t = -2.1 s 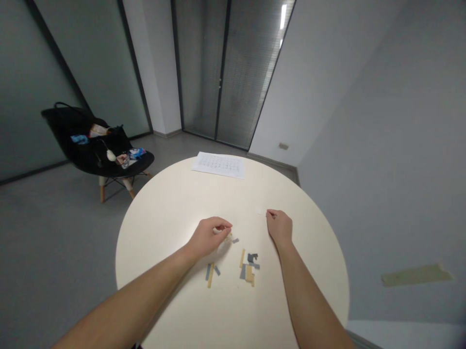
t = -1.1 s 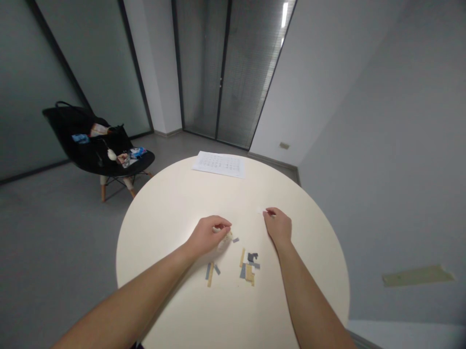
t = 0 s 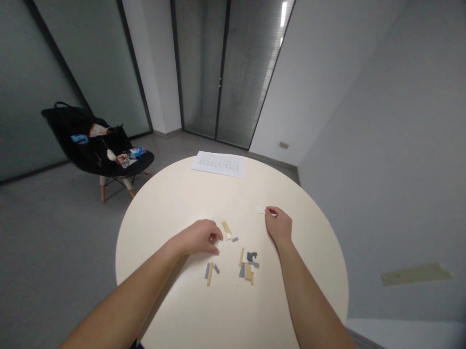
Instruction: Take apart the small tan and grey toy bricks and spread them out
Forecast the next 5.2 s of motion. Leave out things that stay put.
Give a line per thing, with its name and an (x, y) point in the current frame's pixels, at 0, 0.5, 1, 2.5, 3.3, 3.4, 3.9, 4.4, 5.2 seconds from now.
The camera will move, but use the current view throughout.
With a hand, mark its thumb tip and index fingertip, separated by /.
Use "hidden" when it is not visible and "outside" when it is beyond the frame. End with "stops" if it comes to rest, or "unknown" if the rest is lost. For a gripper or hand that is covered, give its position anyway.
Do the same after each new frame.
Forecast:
white narrow brick: (219, 245) (221, 244) (223, 240) (229, 228) (230, 228) (231, 226) (235, 222) (244, 215) (262, 214)
left hand: (219, 254)/(222, 243) (217, 250)/(222, 244) (225, 237)/(223, 240) (228, 228)/(227, 228) (228, 229)/(229, 230) (228, 229)/(229, 230) (226, 224)/(227, 224) stops
right hand: (268, 210)/(266, 210) (268, 211)/(266, 209) (266, 211)/(263, 210) (233, 228)/(232, 230) (234, 229)/(232, 229) (234, 229)/(233, 229) (241, 224)/(239, 224) (249, 217)/(246, 215) (266, 210)/(265, 208)

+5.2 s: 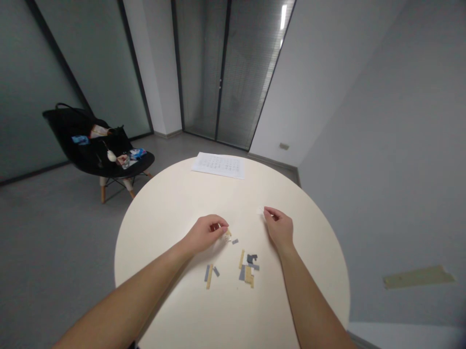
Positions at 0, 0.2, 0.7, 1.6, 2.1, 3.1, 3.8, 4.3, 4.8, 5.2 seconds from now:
wide tan plate brick: (228, 232) (228, 232) (228, 232) (228, 232) (228, 232) (228, 231) (225, 223) (230, 226) (237, 224) (253, 221)
left hand: (225, 228)/(227, 228) (226, 227)/(227, 229) (226, 229)/(228, 230) (226, 229)/(228, 230) (226, 228)/(228, 229) (222, 234)/(232, 230) (225, 225)/(224, 222) stops
right hand: (266, 211)/(265, 210) (270, 211)/(270, 210) (272, 214)/(271, 212) (271, 216)/(268, 213) (270, 215)/(264, 213) (264, 215)/(260, 212) (253, 219)/(249, 216) (229, 237)/(230, 217) (235, 230)/(238, 215) (251, 226)/(253, 220)

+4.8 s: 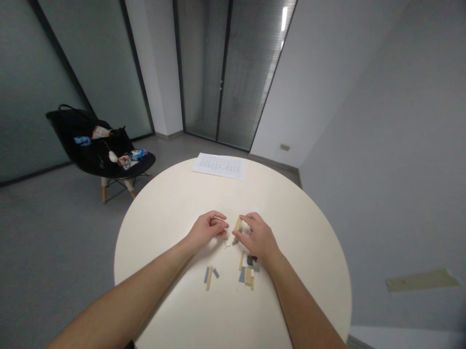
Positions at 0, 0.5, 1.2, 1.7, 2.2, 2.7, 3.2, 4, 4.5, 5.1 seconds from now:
wide tan plate brick: (237, 225) (253, 222) stops
small cream corner brick: (227, 243) (227, 243) (227, 243) (227, 243) (227, 243) (227, 243) (227, 232) (233, 233) (267, 216) (275, 216)
left hand: (228, 225)/(226, 220) (226, 224)/(225, 222) (225, 224)/(224, 223) (226, 224)/(224, 223) (226, 232)/(227, 232) (228, 249)/(227, 247) (225, 234)/(228, 232) (233, 232)/(227, 230) stops
right hand: (235, 232)/(238, 216) (251, 227)/(253, 221) (253, 226)/(254, 218) (262, 216)/(259, 212) (260, 219)/(256, 218) (248, 233)/(245, 235) (242, 242)/(237, 238) (234, 238)/(231, 232) (268, 217)/(268, 215) (276, 218)/(277, 216)

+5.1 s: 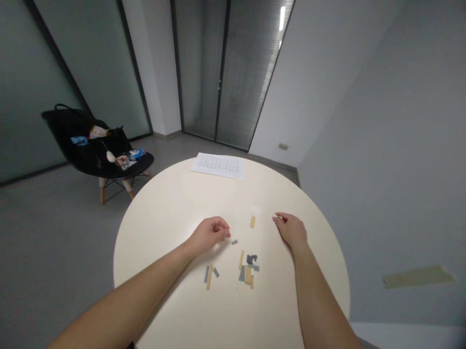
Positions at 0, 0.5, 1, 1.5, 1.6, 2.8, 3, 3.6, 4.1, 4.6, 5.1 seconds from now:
short grey brick: (234, 241) (234, 241) (234, 241) (235, 244) (234, 244) (233, 230) (234, 229) (244, 225) (259, 219) (275, 218) (272, 221)
left hand: (229, 233)/(228, 232) (225, 236)/(229, 237) (228, 243)/(234, 240) (234, 247)/(238, 250) (234, 247)/(237, 250) (235, 235)/(225, 233) (234, 234)/(225, 232) (232, 233)/(228, 233) stops
right hand: (275, 217)/(276, 215) (274, 217)/(274, 214) (274, 217)/(276, 212) (276, 216)/(275, 220) (276, 216)/(275, 220) (235, 232)/(233, 233) (236, 231)/(234, 233) (247, 226)/(245, 226) (263, 219)/(261, 220) (277, 216)/(276, 215) (273, 220)/(270, 219)

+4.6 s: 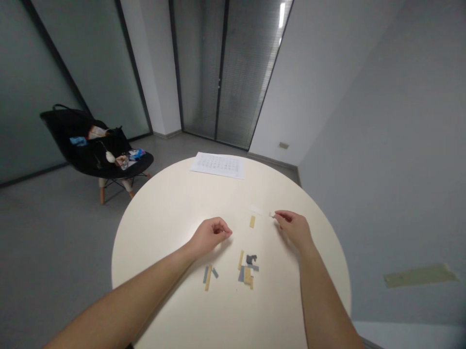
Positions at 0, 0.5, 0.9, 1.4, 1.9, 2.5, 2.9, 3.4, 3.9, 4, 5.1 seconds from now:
medium grey brick: (215, 273) (215, 273) (215, 273) (216, 273) (219, 270) (230, 250) (233, 244) (234, 241) (235, 240) (235, 238) (275, 223)
left hand: (231, 234)/(228, 234) (230, 235)/(228, 234) (223, 251)/(226, 252) (215, 275)/(216, 269) (215, 272)/(215, 270) (227, 252)/(224, 252) (232, 246)/(230, 247) stops
right hand: (277, 215)/(276, 214) (273, 220)/(270, 219) (271, 220)/(268, 219) (271, 220)/(266, 219) (270, 217)/(267, 217) (245, 230)/(242, 231) (236, 243)/(235, 248) (236, 244)/(237, 247) (237, 242)/(236, 243) (238, 240)/(237, 241) (277, 222)/(274, 223)

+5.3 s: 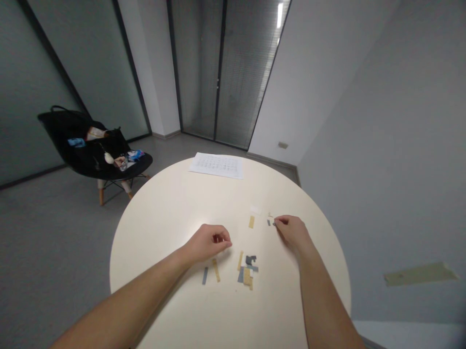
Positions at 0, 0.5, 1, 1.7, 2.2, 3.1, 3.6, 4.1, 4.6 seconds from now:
medium grey brick: (275, 223) (275, 223) (279, 224) (283, 224) (285, 222) (279, 222) (271, 222) stops
left hand: (230, 244)/(228, 246) (230, 244)/(229, 246) (229, 245)/(228, 247) (229, 246)/(227, 249) (230, 247)/(227, 249) (229, 248)/(227, 249) (226, 246)/(225, 247) (213, 273)/(221, 267) (211, 268)/(215, 271)
right hand: (277, 221)/(274, 222) (276, 221)/(278, 227) (280, 223)/(283, 230) (284, 223)/(286, 229) (287, 221)/(287, 227) (282, 221)/(280, 224) (275, 221)/(275, 224) (271, 219)/(274, 227) (272, 217)/(274, 225)

